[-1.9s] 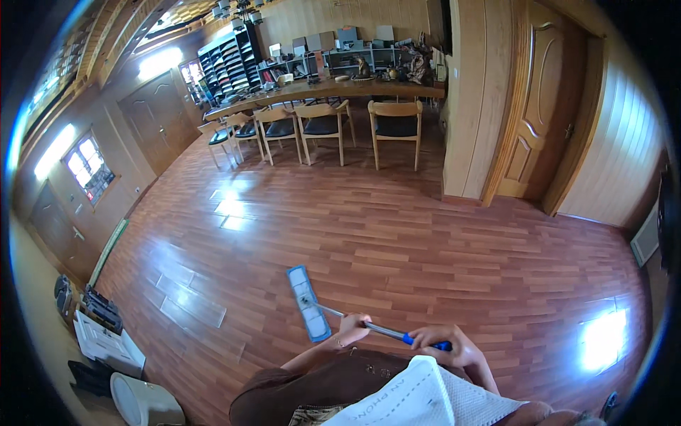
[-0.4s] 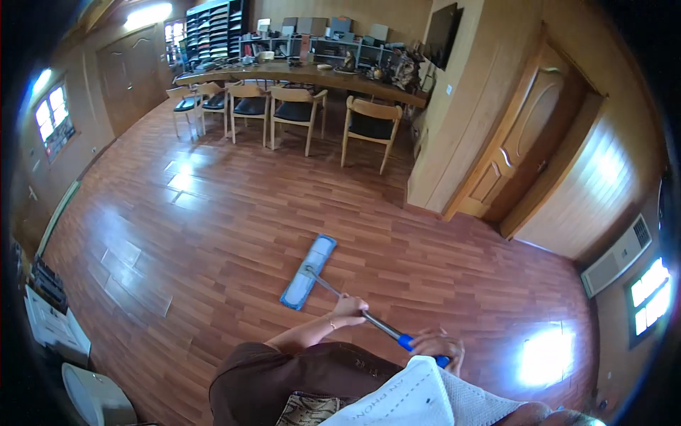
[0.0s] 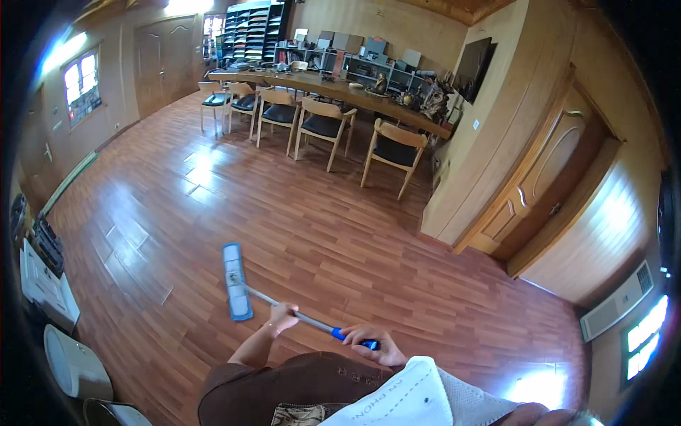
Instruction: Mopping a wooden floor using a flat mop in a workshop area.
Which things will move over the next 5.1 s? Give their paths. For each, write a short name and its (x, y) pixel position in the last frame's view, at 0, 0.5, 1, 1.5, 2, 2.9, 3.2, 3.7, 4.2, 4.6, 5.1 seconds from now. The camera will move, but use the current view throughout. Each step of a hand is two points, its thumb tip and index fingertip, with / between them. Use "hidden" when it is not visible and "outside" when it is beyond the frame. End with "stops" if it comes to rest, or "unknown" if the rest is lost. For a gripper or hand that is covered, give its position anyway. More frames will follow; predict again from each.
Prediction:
blue flat mop with metal handle: (237, 282) (218, 321) (329, 321) (428, 373) (440, 356) (400, 318) (340, 302) (386, 307) (478, 370) (488, 409) (473, 356)
left hand: (297, 316)/(295, 317) (287, 335)/(284, 335) (359, 344)/(354, 341) (401, 376)/(426, 346) (413, 422)/(419, 411) (375, 382)/(373, 375) (357, 380)/(354, 372) (350, 409)/(346, 398) (414, 422)/(416, 409) (435, 414)/(437, 406) (406, 381)/(408, 371)
right hand: (355, 349)/(354, 347) (360, 349)/(357, 350) (430, 408)/(423, 384) (415, 386)/(406, 372) (375, 366)/(376, 360) (355, 342)/(360, 334) (311, 334)/(311, 328) (318, 348)/(319, 341) (397, 382)/(404, 379) (418, 396)/(424, 404) (399, 363)/(409, 370)

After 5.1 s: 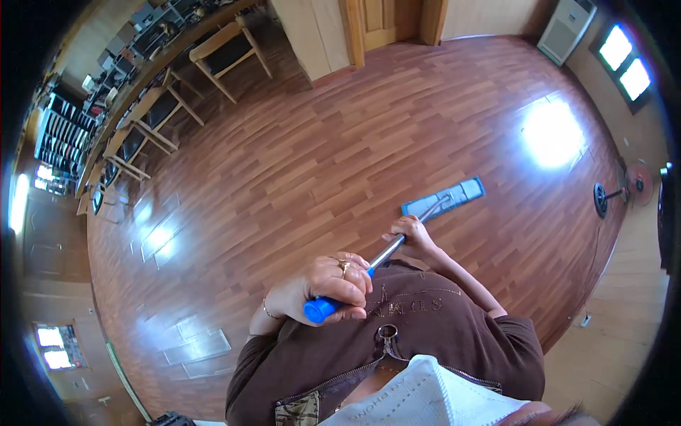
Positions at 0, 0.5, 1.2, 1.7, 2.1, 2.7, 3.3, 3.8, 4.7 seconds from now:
blue flat mop with metal handle: (443, 200) (295, 187) (235, 207) (280, 126) (349, 93) (386, 113) (251, 171) (223, 283) (322, 176)
left hand: (365, 317)/(359, 309) (295, 343)/(287, 328) (265, 327)/(239, 323) (277, 212)/(265, 203) (297, 156)/(296, 150) (293, 150)/(286, 146) (275, 254)/(264, 252) (293, 305)/(283, 301) (330, 270)/(322, 263)
right hand: (385, 242)/(400, 240) (299, 256)/(311, 245) (256, 279)/(260, 268) (274, 190)/(282, 184) (320, 147)/(334, 143) (340, 158)/(348, 156) (273, 236)/(275, 225) (276, 295)/(275, 293) (325, 215)/(334, 208)

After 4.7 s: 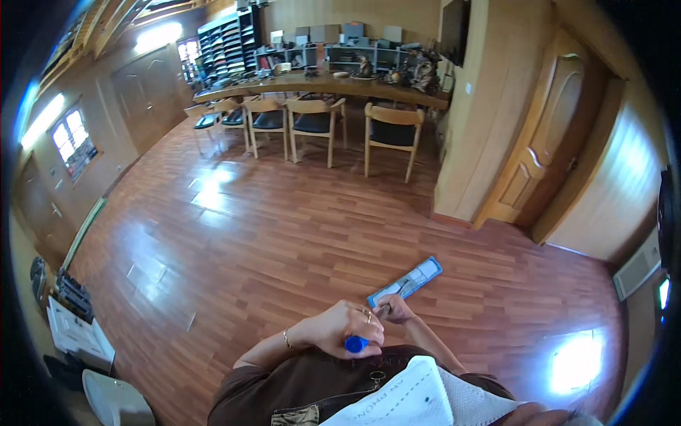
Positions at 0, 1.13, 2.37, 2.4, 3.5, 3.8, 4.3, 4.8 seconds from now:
blue flat mop with metal handle: (405, 283) (463, 360) (317, 383) (307, 386) (219, 423) outside outside outside
left hand: (376, 354)/(375, 345) outside (387, 408)/(371, 402) (381, 408)/(364, 403) (284, 415)/(276, 420) outside outside outside
right hand: (372, 312)/(383, 312) (378, 385)/(382, 376) outside outside outside outside unknown

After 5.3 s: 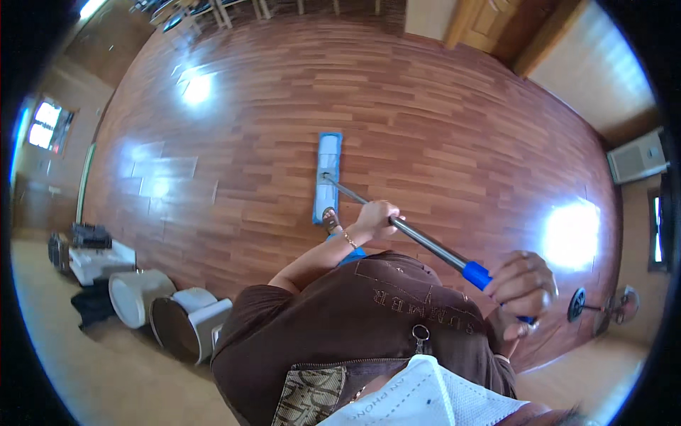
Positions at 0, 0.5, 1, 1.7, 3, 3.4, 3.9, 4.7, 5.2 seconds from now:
blue flat mop with metal handle: (328, 178) (261, 242) (303, 190) (462, 188) (239, 168) (221, 214) (250, 139) (436, 109) (396, 81)
left hand: (403, 220)/(390, 222) (320, 239)/(312, 247) (362, 220)/(349, 220) (459, 276)/(459, 272) (309, 180)/(299, 187) (288, 211)/(283, 214) (316, 166)/(305, 171) (433, 193)/(428, 183) (410, 152)/(404, 147)
right hand: (504, 345)/(508, 309) (400, 267)/(402, 267) (456, 276)/(456, 278) outside/(488, 414) (361, 192)/(359, 185) (327, 177)/(322, 179) (365, 160)/(361, 160) (401, 218)/(419, 217) (413, 168)/(416, 157)

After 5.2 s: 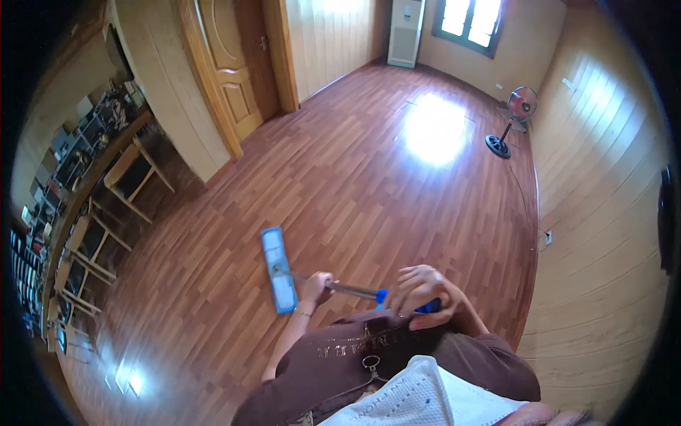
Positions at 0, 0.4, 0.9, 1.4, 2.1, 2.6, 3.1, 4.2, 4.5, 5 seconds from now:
blue flat mop with metal handle: (279, 271) (227, 319) (234, 386) (261, 402) (225, 281) (266, 224) (214, 241) (199, 386) (193, 381) (161, 290)
left hand: (335, 284)/(328, 287) (280, 310)/(273, 318) (269, 366)/(269, 375) (286, 371)/(288, 376) (296, 272)/(291, 276) (341, 240)/(337, 239) (290, 241)/(287, 243) (232, 344)/(233, 348) (231, 342)/(233, 347) (222, 279)/(215, 284)
right hand: (413, 326)/(404, 319) (334, 309)/(333, 306) (290, 332)/(289, 333) (292, 309)/(291, 314) (354, 239)/(344, 234) (374, 225)/(369, 220) (311, 213)/(313, 209) (205, 279)/(207, 285) (203, 278)/(205, 284) (218, 257)/(212, 253)

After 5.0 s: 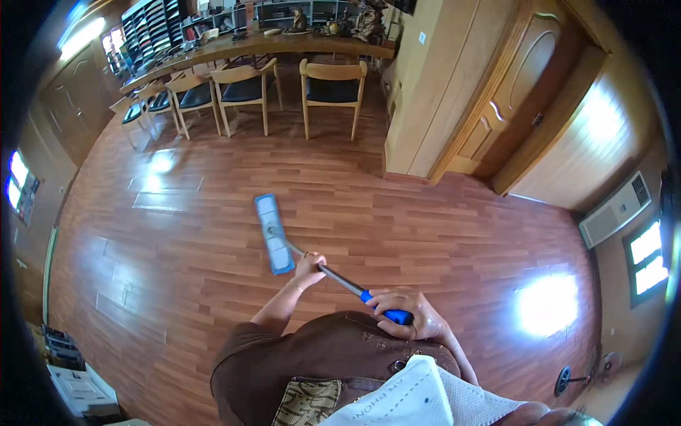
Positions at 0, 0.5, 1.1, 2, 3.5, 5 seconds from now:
blue flat mop with metal handle: (275, 233) (384, 232) (424, 227) (471, 236) (425, 299) (477, 314)
left hand: (331, 269)/(321, 266) (402, 276)/(407, 259) (416, 306)/(419, 288) (462, 287)/(462, 280) (419, 418)/(419, 417) (433, 398)/(430, 392)
right hand: (381, 325)/(380, 313) (419, 317)/(429, 304) (371, 268)/(371, 262) (413, 258)/(422, 258) (369, 328)/(369, 324) (412, 321)/(417, 318)

